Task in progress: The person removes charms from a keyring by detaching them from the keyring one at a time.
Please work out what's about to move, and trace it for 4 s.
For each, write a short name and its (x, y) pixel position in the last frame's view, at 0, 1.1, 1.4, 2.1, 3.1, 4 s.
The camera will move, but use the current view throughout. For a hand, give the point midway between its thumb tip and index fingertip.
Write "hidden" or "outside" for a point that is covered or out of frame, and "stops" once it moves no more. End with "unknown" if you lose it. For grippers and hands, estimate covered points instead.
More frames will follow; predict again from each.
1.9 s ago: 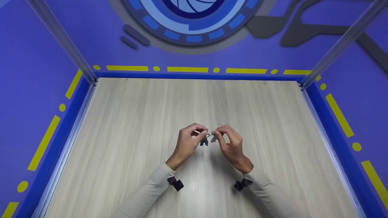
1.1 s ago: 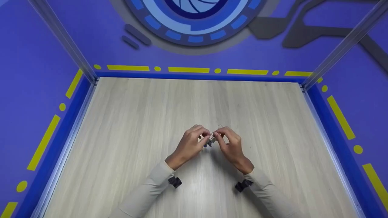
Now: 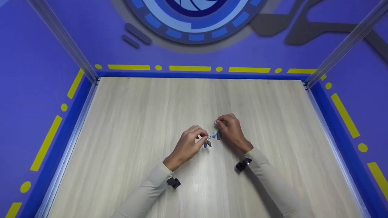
dark blue charm with ring: (209, 144) (208, 146) (209, 144) (210, 146) (211, 145) (217, 147)
right hand: (219, 123) (217, 123) (218, 124) (218, 134) (212, 146) (217, 144)

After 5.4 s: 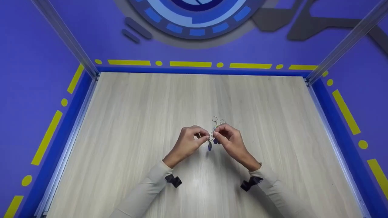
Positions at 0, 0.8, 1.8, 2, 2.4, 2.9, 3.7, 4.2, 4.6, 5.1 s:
metal keyring with key: (210, 139) (210, 137) (209, 134) (208, 134) (210, 135) (208, 132) (212, 132) (214, 131) (213, 129) (211, 131)
dark blue charm with ring: (210, 146) (206, 143) (206, 138) (206, 143) (208, 141) (207, 136) (210, 138) (212, 137) (211, 135) (208, 136)
left hand: (211, 139) (211, 137) (210, 132) (209, 134) (210, 135) (209, 130) (214, 132) (216, 131) (213, 131) (212, 132)
right hand: (216, 135) (214, 132) (216, 131) (214, 132) (215, 133) (217, 131) (219, 131) (222, 131) (223, 131) (219, 132)

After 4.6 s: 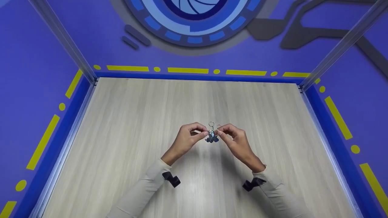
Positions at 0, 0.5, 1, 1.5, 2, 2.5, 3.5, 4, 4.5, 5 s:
metal keyring with key: (210, 134) (208, 136) (208, 138) (208, 137) (209, 138) (208, 138) (205, 137) (199, 136) (194, 136) (194, 135)
dark blue charm with ring: (215, 138) (212, 139) (211, 141) (212, 140) (211, 142) (210, 142) (208, 142) (206, 144) (205, 140) (206, 135)
dark blue charm with ring: (208, 139) (205, 141) (207, 143) (208, 143) (206, 144) (205, 141) (203, 142) (197, 141) (192, 141) (193, 140)
left hand: (211, 135) (209, 136) (209, 139) (208, 138) (210, 139) (208, 137) (206, 137) (200, 135) (195, 136) (195, 136)
right hand: (219, 135) (216, 137) (215, 138) (217, 138) (215, 139) (215, 139) (213, 140) (210, 143) (209, 134) (207, 129)

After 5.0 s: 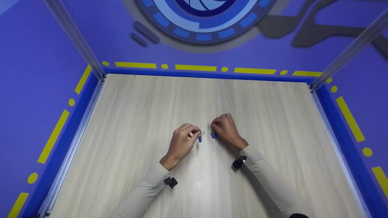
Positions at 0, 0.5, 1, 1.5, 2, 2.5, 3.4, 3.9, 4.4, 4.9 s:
metal keyring with key: (202, 134) (204, 134) (207, 135) (209, 136) (209, 137) stops
dark blue charm with ring: (200, 139) (203, 138) (206, 140) (208, 140) (209, 141) (209, 143) (213, 139) stops
left hand: (203, 135) (205, 134) (208, 135) (211, 135) (212, 136) stops
right hand: (214, 128) (214, 125) (217, 129) (216, 136) (213, 141) (211, 142) (214, 140) stops

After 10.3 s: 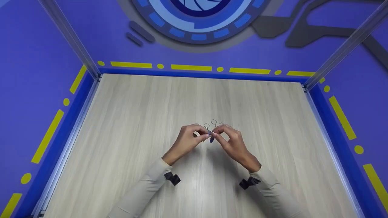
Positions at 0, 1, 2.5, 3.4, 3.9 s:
metal keyring with key: (209, 136) (209, 136) (204, 137) (193, 139) (190, 140)
dark blue charm with ring: (212, 139) (214, 139) (208, 142) (200, 139) (202, 137)
left hand: (212, 137) (212, 137) (208, 133) (195, 137) (192, 138)
right hand: (215, 136) (218, 136) (214, 139) (204, 135) (204, 131)

